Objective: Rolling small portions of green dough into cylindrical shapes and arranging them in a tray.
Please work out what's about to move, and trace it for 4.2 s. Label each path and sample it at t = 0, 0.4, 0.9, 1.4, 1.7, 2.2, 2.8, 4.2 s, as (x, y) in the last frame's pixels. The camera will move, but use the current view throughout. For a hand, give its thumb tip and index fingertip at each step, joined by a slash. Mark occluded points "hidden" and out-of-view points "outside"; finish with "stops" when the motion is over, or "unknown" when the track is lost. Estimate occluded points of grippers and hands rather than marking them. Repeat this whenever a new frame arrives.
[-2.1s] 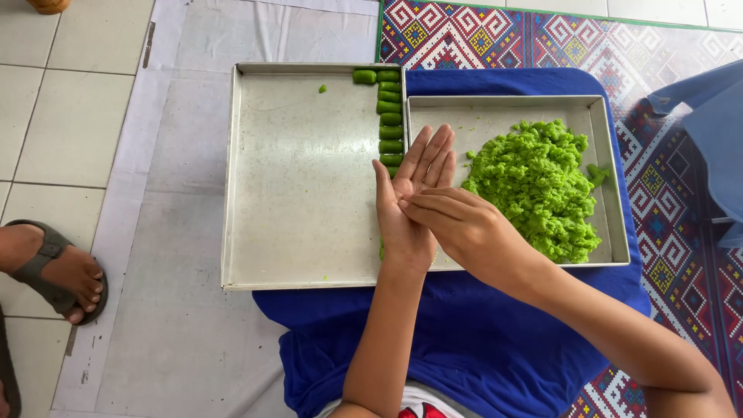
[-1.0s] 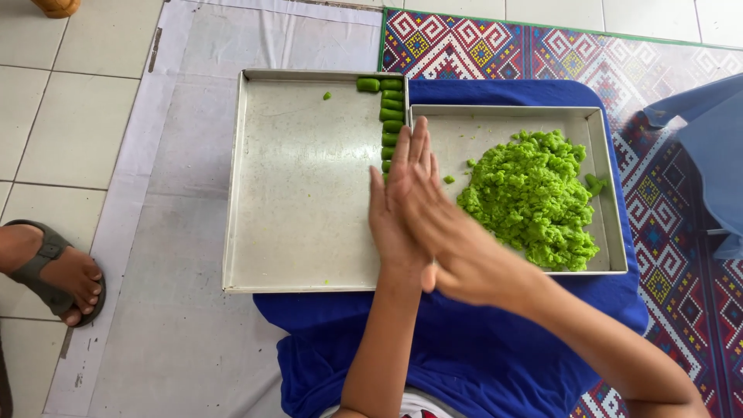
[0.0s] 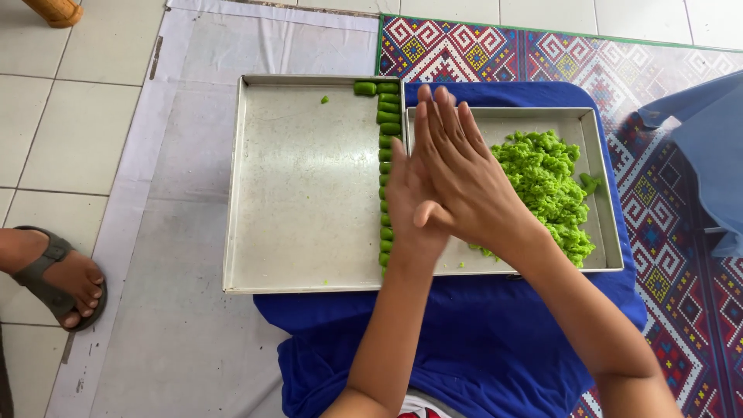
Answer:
left hand: (395, 147)/(437, 113) (390, 134)/(428, 105) (361, 125)/(401, 94) (384, 212)/(426, 131) (363, 136)/(399, 106) (377, 149)/(414, 115) (385, 119)/(417, 91) (428, 108)/(471, 88)
right hand: (408, 215)/(417, 107) (398, 213)/(405, 100) (390, 252)/(360, 155) (395, 260)/(362, 149) (401, 248)/(383, 156) (392, 251)/(378, 169) (405, 188)/(417, 95) (623, 162)/(634, 83)

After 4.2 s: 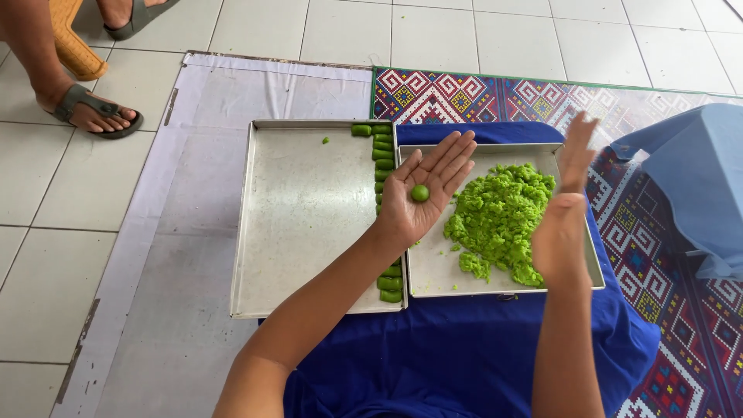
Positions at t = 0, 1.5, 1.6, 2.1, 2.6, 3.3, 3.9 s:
left hand: (415, 150)/(451, 132) (413, 154)/(453, 139) (419, 157)/(460, 141) stops
right hand: (579, 190)/(583, 125) (511, 223)/(519, 201) (529, 207)/(547, 182) (537, 204)/(540, 196) (530, 218)/(539, 202) (527, 216)/(536, 203) (539, 216)/(541, 200)

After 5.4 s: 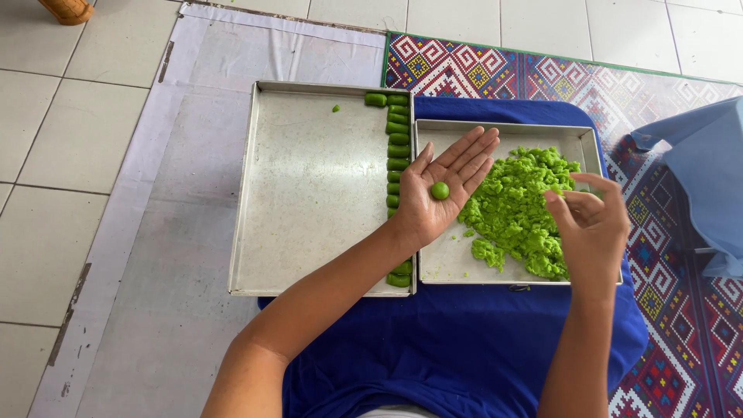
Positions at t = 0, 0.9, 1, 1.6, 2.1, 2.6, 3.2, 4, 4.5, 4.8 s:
left hand: (431, 141)/(480, 131) (446, 151)/(480, 140) (447, 152)/(482, 142) (439, 140)/(487, 140) (413, 136)/(476, 130) (413, 184)/(474, 140) (416, 140)/(483, 130) (420, 168)/(453, 137) (398, 145)/(480, 138) (424, 145)/(478, 165)
right hand: (550, 199)/(578, 174) (453, 201)/(443, 184) (459, 204)/(445, 186) (446, 194)/(446, 172) (437, 210)/(461, 145) (436, 221)/(420, 151) (434, 196)/(470, 135) (431, 199)/(456, 135) (446, 197)/(476, 150) (444, 175)/(476, 128)

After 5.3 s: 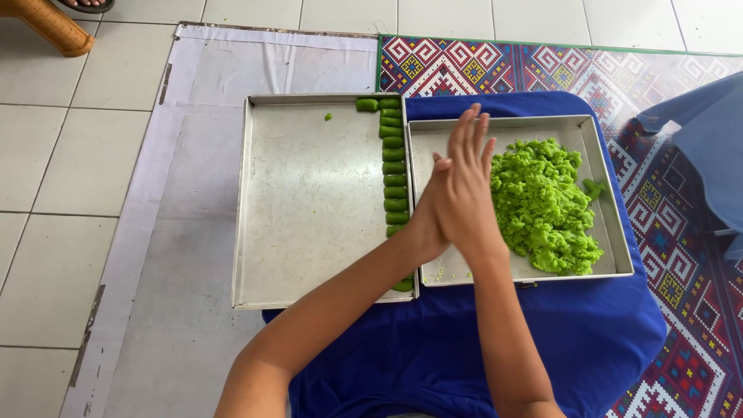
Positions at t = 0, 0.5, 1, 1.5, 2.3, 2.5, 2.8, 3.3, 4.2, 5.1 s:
left hand: (441, 160)/(472, 154) (425, 143)/(469, 143) (410, 142)/(457, 128) (398, 136)/(463, 127) (389, 127)/(448, 114) (400, 169)/(454, 127) (387, 226)/(405, 137) (407, 162)/(455, 136) (418, 147)/(471, 133) (417, 142)/(466, 137)
right hand: (440, 158)/(465, 110) (419, 163)/(456, 102) (420, 197)/(445, 131) (413, 222)/(440, 141) (407, 189)/(428, 102) (390, 245)/(386, 139) (431, 185)/(446, 98) (394, 254)/(403, 140) (405, 232)/(405, 138) (398, 232)/(398, 137)

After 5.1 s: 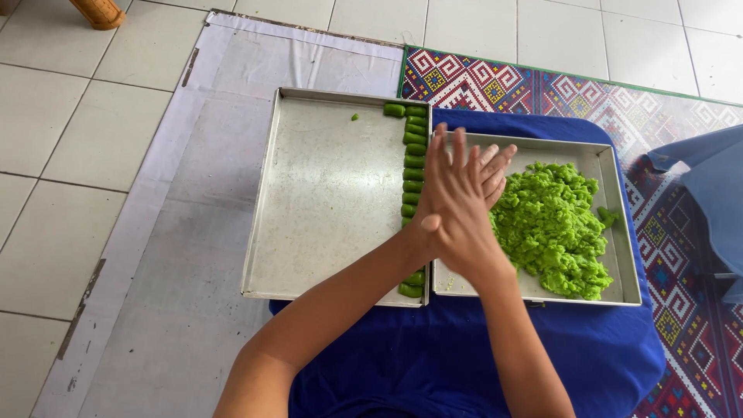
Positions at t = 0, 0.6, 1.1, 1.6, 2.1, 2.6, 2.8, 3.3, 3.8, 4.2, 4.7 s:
left hand: (438, 150)/(486, 151) (434, 149)/(483, 150) (437, 146)/(486, 148) (438, 153)/(483, 155) (431, 138)/(487, 137) (419, 136)/(488, 149) stops
right hand: (420, 232)/(427, 140) (437, 207)/(462, 127) (442, 201)/(462, 126) (456, 217)/(468, 125) (452, 218)/(458, 151) (457, 214)/(449, 171) (457, 212)/(452, 177) (457, 214)/(459, 180) (456, 214)/(449, 181) stops

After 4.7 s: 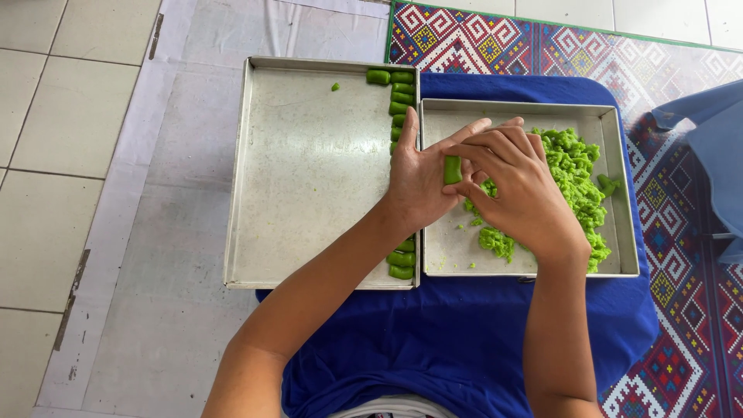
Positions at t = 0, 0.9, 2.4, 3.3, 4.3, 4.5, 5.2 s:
small piece of green dough: (453, 170) (452, 172) (452, 172) (447, 167) (450, 161) (451, 159) (430, 166)
left hand: (409, 107)/(489, 120) (410, 108)/(488, 119) (409, 108)/(488, 121) (398, 110)/(477, 103) (399, 107)/(477, 101) (394, 109)/(471, 100) (386, 111)/(464, 97)
right hand: (451, 191)/(446, 153) (453, 192)/(449, 158) (446, 193)/(452, 154) (440, 208)/(452, 134) (414, 255)/(419, 170) (441, 206)/(464, 143) (441, 186)/(453, 160)

